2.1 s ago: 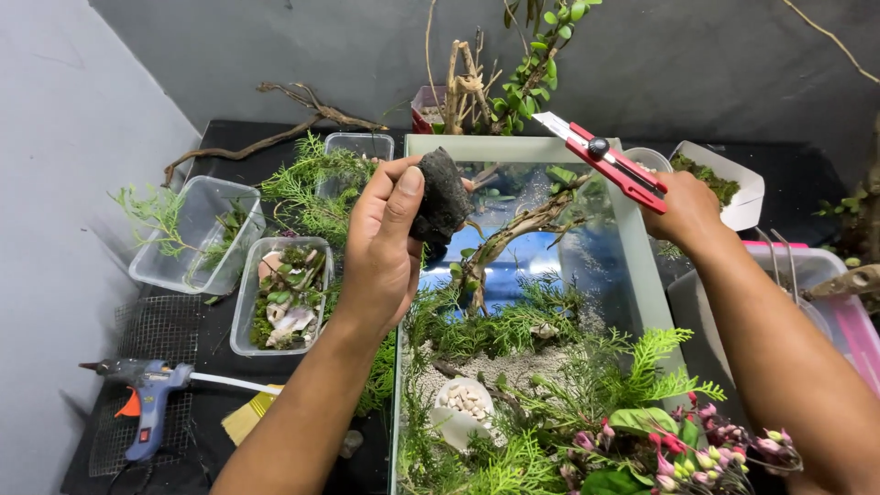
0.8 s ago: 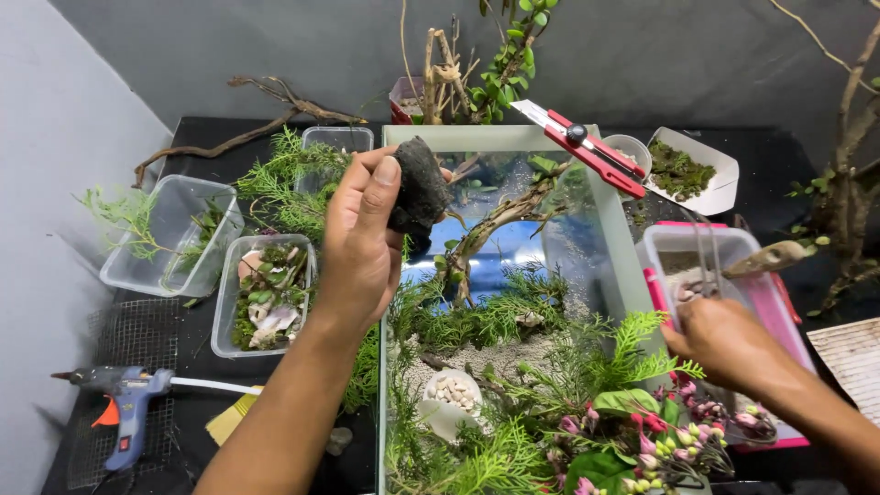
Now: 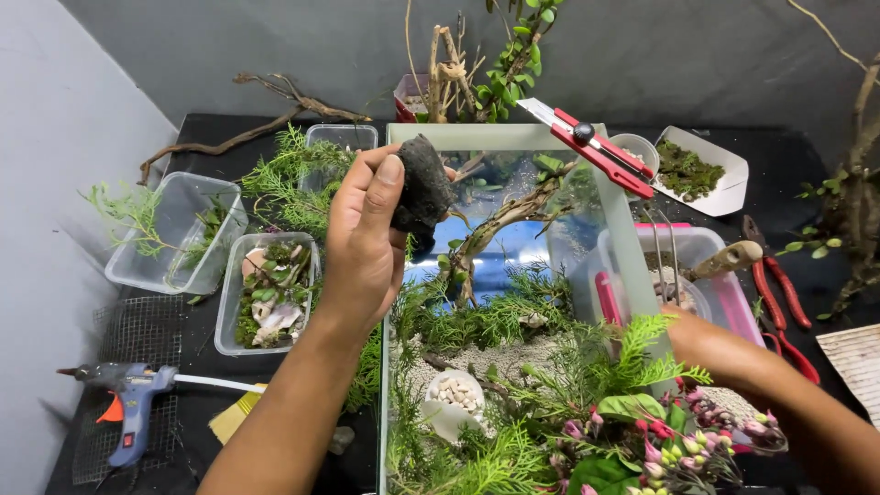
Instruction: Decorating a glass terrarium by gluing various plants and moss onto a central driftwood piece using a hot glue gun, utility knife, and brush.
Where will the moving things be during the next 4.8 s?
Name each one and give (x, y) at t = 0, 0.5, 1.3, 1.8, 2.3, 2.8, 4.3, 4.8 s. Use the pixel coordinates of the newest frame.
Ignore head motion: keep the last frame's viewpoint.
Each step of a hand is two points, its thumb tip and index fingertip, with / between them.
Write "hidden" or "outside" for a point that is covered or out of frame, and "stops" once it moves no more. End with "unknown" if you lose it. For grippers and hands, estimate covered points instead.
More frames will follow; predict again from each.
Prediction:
clear tub of sand with pink latches: (683, 319) (694, 336) (691, 332) (687, 335) stops
long metal tweezers: (667, 264) (667, 264) (667, 264) (667, 264) (666, 286) (708, 285) hidden hidden
small clear cup of pinkish pebbles: (674, 294) (674, 294) (674, 294) (674, 294) (674, 294) (674, 294) (681, 304) (697, 291)
left hand: (395, 164)/(414, 154) (391, 162)/(409, 152) (377, 164)/(397, 158) stops
right hand: (668, 348)/(630, 317) (862, 225)/(823, 237) (765, 279)/(721, 281) (714, 303)/(720, 277) (664, 391)/(682, 361) (707, 347)/(730, 375) (713, 303)/(693, 295) (734, 290)/(712, 282)

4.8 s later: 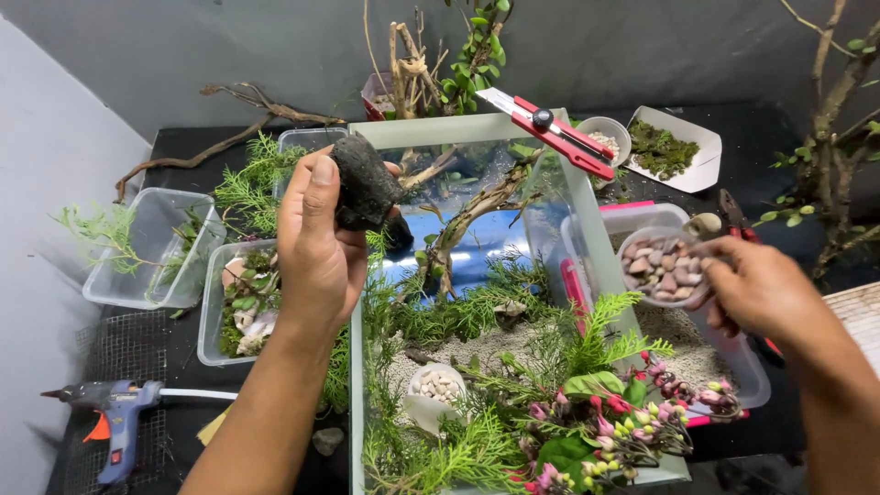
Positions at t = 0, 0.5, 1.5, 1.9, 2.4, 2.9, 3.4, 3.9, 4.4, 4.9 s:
black charcoal chunk: (363, 182) (360, 181) (360, 182) (360, 181) (266, 124) (366, 181) (387, 191) (435, 211) (435, 197) (463, 188)
wooden paintbrush with red tip: (213, 428) (213, 428) (213, 428) (213, 428) (213, 428) (213, 428) (213, 428) (213, 428) (213, 428) (272, 395)
long metal tweezers: hidden hidden hidden hidden (699, 317) (675, 323) hidden hidden hidden hidden
small clear cup of pinkish pebbles: (664, 268) (643, 282) (631, 296) stops
left hand: (326, 162)/(355, 158) (326, 162)/(355, 157) (323, 162)/(353, 155) (323, 163)/(356, 153) (211, 97)/(265, 96) (335, 156)/(377, 153) (357, 167)/(387, 160) (413, 190)/(428, 157) (269, 217)/(312, 162) (283, 437)/(251, 408)
right hand: (708, 265)/(688, 259) (678, 274)/(681, 281) (684, 344)/(661, 327) (704, 345)/(712, 360) (728, 303)/(727, 303) (691, 316)/(694, 318) (723, 361)/(714, 357) (520, 259)/(500, 126) (450, 247)/(427, 151) (474, 236)/(469, 146)

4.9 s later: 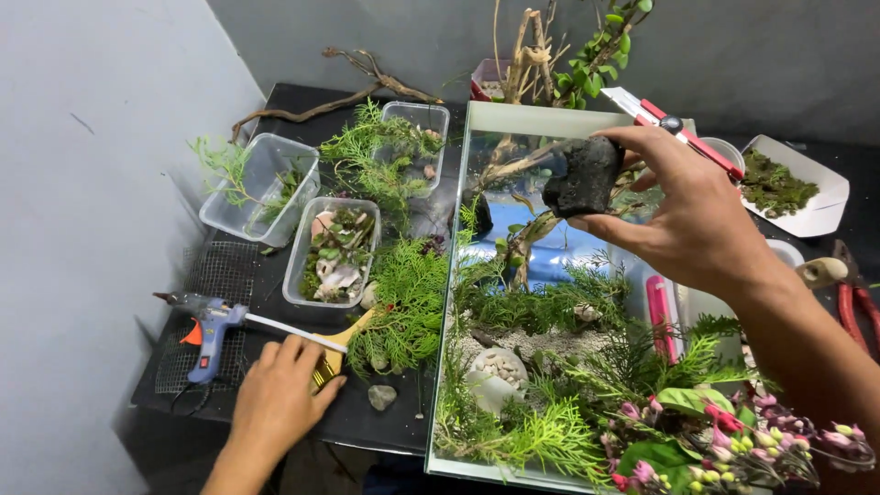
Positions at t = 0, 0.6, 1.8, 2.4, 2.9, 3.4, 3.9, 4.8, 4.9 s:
black charcoal chunk: (584, 177) (594, 182) (580, 177) (540, 158) (520, 80) (526, 29) (547, 96) (544, 123) (549, 108)
wooden paintbrush with red tip: (341, 342) (321, 368) (622, 116) (680, 88) (768, 79) (773, 62) (775, 38) (703, 109) (697, 79)
left hand: (342, 383)/(319, 350) (319, 403)/(291, 351) (562, 210)/(544, 118) (560, 214)/(539, 101) (568, 118)/(533, 15) (576, 88)/outside (575, 147)/(560, 52) (562, 142)/(564, 64) (559, 141)/(553, 67)
right hand: (584, 227)/(600, 137) (592, 233)/(607, 141) (599, 223)/(560, 136) (614, 202)/(620, 70) (718, 105)/outside (703, 93)/(751, 59) (712, 61)/(771, 36) (632, 134)/(640, 99) (650, 90)/(654, 64)

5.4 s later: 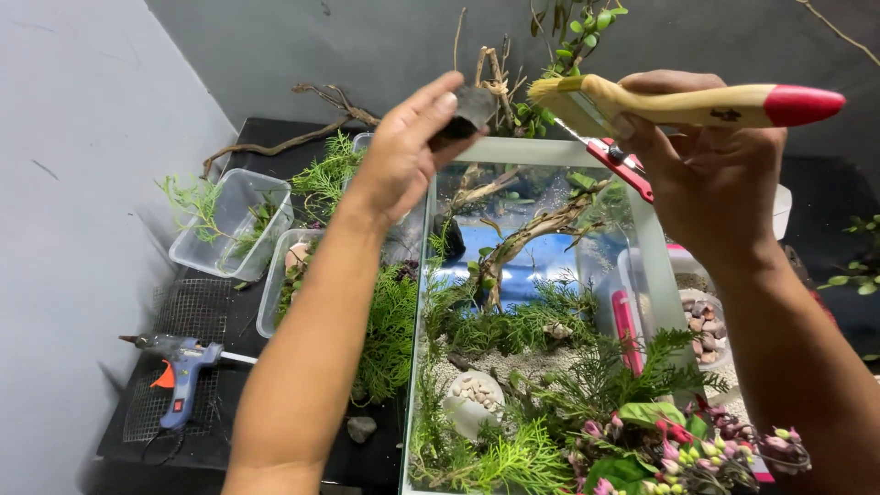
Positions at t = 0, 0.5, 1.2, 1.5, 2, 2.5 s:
black charcoal chunk: (467, 111) (443, 58) (500, 150) (505, 155) (502, 157) (506, 166)
wooden paintbrush with red tip: (667, 107) (689, 117) (670, 153) (681, 148) (667, 164) (664, 168)
left hand: (451, 103)/(461, 80) (485, 56)/(441, 23) (505, 166)/(505, 103) (505, 186)/(505, 128) (503, 189)/(505, 126) (502, 201)/(511, 136)
right hand: (617, 119)/(629, 93) (646, 130)/(661, 100) (619, 158)/(648, 116) (641, 151)/(652, 106) (627, 155)/(626, 120) (616, 162)/(624, 132)

